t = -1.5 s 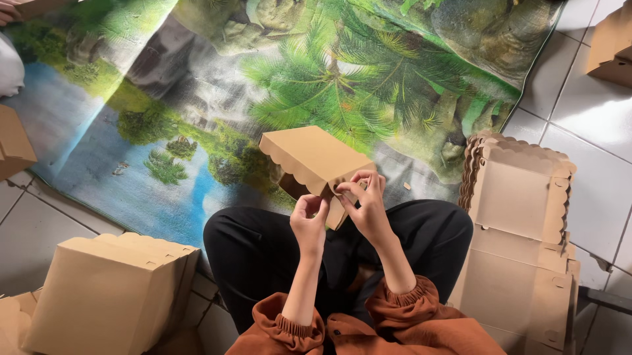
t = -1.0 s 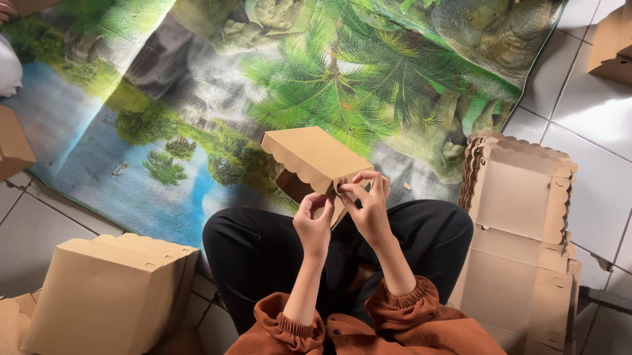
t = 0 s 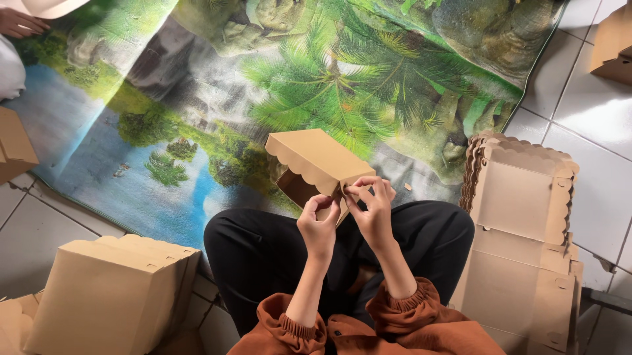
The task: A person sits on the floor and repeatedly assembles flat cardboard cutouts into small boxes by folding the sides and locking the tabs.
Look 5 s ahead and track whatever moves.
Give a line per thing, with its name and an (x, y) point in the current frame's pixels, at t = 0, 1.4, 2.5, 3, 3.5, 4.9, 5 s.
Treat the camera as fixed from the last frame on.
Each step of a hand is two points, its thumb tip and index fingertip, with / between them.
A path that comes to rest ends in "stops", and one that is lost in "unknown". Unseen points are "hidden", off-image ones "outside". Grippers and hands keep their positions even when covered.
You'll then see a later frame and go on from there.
folded brown cardboard box: (320, 173) (329, 178) (322, 158) stops
left hand: (336, 200)/(332, 200) (285, 159)/(274, 162) (289, 173)/(273, 167) (294, 175)/(276, 166) (303, 181)/(285, 171) (309, 198)/(286, 163) (309, 198)/(287, 162)
right hand: (345, 194)/(346, 193) (352, 225)/(357, 223) (343, 193)/(355, 170) (345, 193)/(348, 171) (351, 184)/(359, 160) (345, 189)/(356, 157) (350, 188)/(355, 159)

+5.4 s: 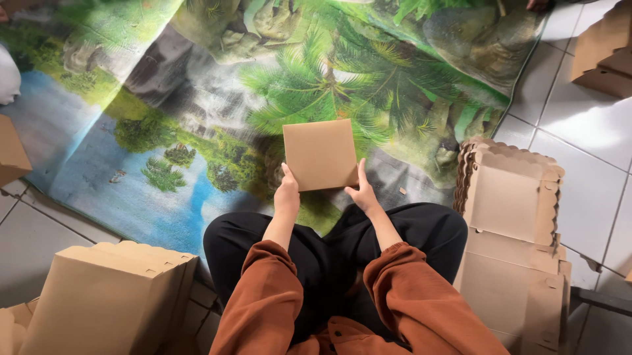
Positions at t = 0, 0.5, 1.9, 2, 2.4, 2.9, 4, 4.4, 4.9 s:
folded brown cardboard box: (321, 155) (337, 156) (74, 329) (58, 293) stops
scalloped cardboard box cutout: (505, 249) (505, 249) (505, 249) (505, 249) (505, 249) (505, 249) (505, 249) (505, 249) (590, 274)
left hand: (299, 197)/(284, 165) (314, 187)/(305, 178) outside outside outside outside (438, 331)/(436, 330) (452, 332)/(447, 335) (474, 343)/(466, 346)
right hand: (344, 190)/(362, 158) (371, 173)/(371, 170) (381, 179)/(370, 179) (381, 179)/(370, 180) (380, 180)/(369, 181) (392, 197)/(385, 189) (467, 347)/outside (468, 350)/(463, 354) (488, 352)/outside

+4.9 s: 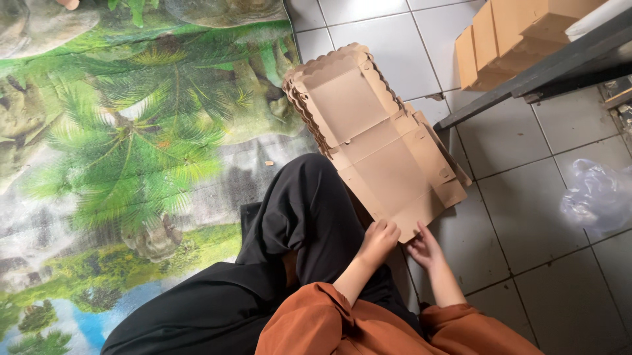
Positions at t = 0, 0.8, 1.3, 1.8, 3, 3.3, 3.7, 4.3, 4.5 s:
scalloped cardboard box cutout: (371, 143) (347, 52) (168, 148) (147, 164) (141, 164) (148, 159) (140, 160) (133, 164) (144, 160)
left hand: (395, 230)/(392, 237) (182, 233)/(176, 223) (100, 290)/(98, 285) (182, 261)/(164, 268) (213, 249)/(199, 228) (214, 248)/(200, 228) (218, 237)/(186, 225) (171, 263)/(156, 246) (196, 240)/(170, 236)
right hand: (417, 221)/(414, 232) (354, 60)/(361, 53) (213, 217)/(210, 210) (212, 245)/(216, 241) (250, 190)/(234, 187) (265, 197)/(248, 186) (242, 209)/(227, 185) (238, 201)/(226, 185) (242, 197)/(241, 187)

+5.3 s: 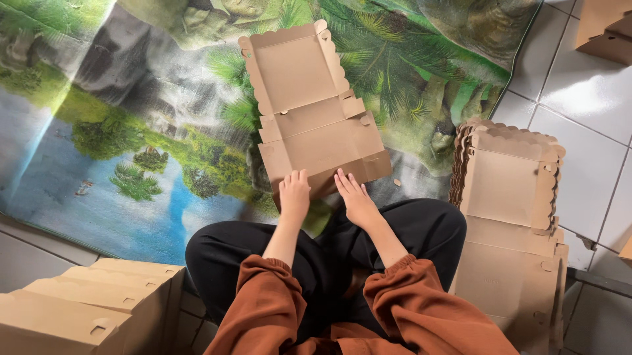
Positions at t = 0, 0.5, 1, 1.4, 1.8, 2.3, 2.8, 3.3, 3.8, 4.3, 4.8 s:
left hand: (310, 190)/(304, 176) (329, 206)/(333, 181) (303, 200)/(300, 194) (302, 206)/(299, 196) (295, 195)/(286, 191) (297, 196)/(287, 187) (296, 192)/(288, 186) (319, 198)/(303, 189) stops
right hand: (357, 206)/(336, 178) (355, 206)/(341, 175) (364, 185)/(374, 166) (349, 200)/(351, 197) (338, 208)/(343, 209) (314, 225)/(317, 222) (332, 217)/(338, 217) (322, 195)/(323, 195) (321, 194)/(322, 193) (321, 197)/(319, 194) (321, 199)/(316, 194)

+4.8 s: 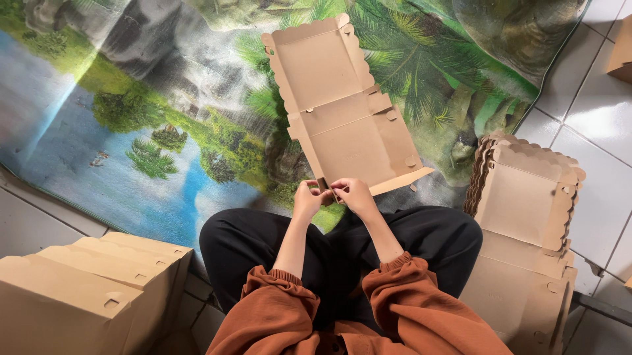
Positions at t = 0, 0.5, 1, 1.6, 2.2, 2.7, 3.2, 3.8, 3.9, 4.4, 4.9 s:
scalloped cardboard box cutout: (338, 114) (339, 113) (340, 113) (322, 113) (321, 115) (316, 114) (318, 117) stops
left hand: (333, 194)/(318, 185) (335, 192)/(322, 185) (320, 191)/(316, 187) (344, 199)/(342, 187) (346, 199)/(344, 197) (338, 192)/(335, 191) (335, 191)/(331, 189) (337, 190)/(334, 190) (337, 191)/(334, 191) (337, 199)/(337, 195) (337, 196)/(340, 187)
right hand: (335, 192)/(331, 187) (336, 194)/(333, 188) (363, 171)/(358, 166) (362, 187)/(369, 183) (359, 189)/(369, 188) (343, 187)/(355, 176) (338, 193)/(349, 181) (338, 193)/(348, 180) (340, 193)/(349, 180) (336, 194)/(349, 183) (342, 191)/(349, 183)

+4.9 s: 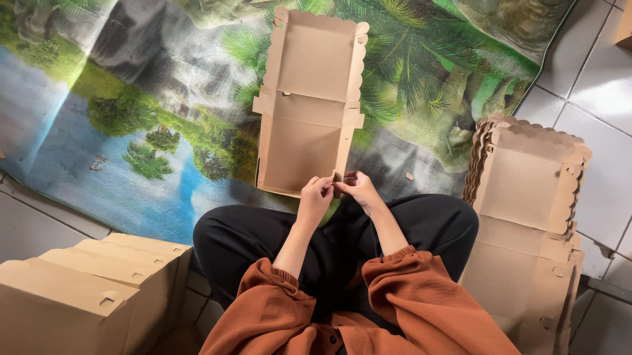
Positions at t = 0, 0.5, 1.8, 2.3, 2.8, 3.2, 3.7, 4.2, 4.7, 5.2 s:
scalloped cardboard box cutout: (309, 110) (309, 109) (312, 117) (312, 111) (319, 115) (321, 120) stops
left hand: (330, 189)/(332, 180) (333, 190)/(332, 184) (270, 157)/(260, 156) (282, 147)/(280, 143) (276, 140)/(276, 139) (279, 140)/(281, 140) (283, 140)/(286, 141) stops
right hand: (334, 184)/(343, 175) (333, 182)/(339, 178) (356, 176)/(376, 178) (247, 118)/(249, 109) (295, 112)/(302, 96) (294, 120)/(295, 119) (293, 136)/(293, 133) (292, 139)/(290, 136) stops

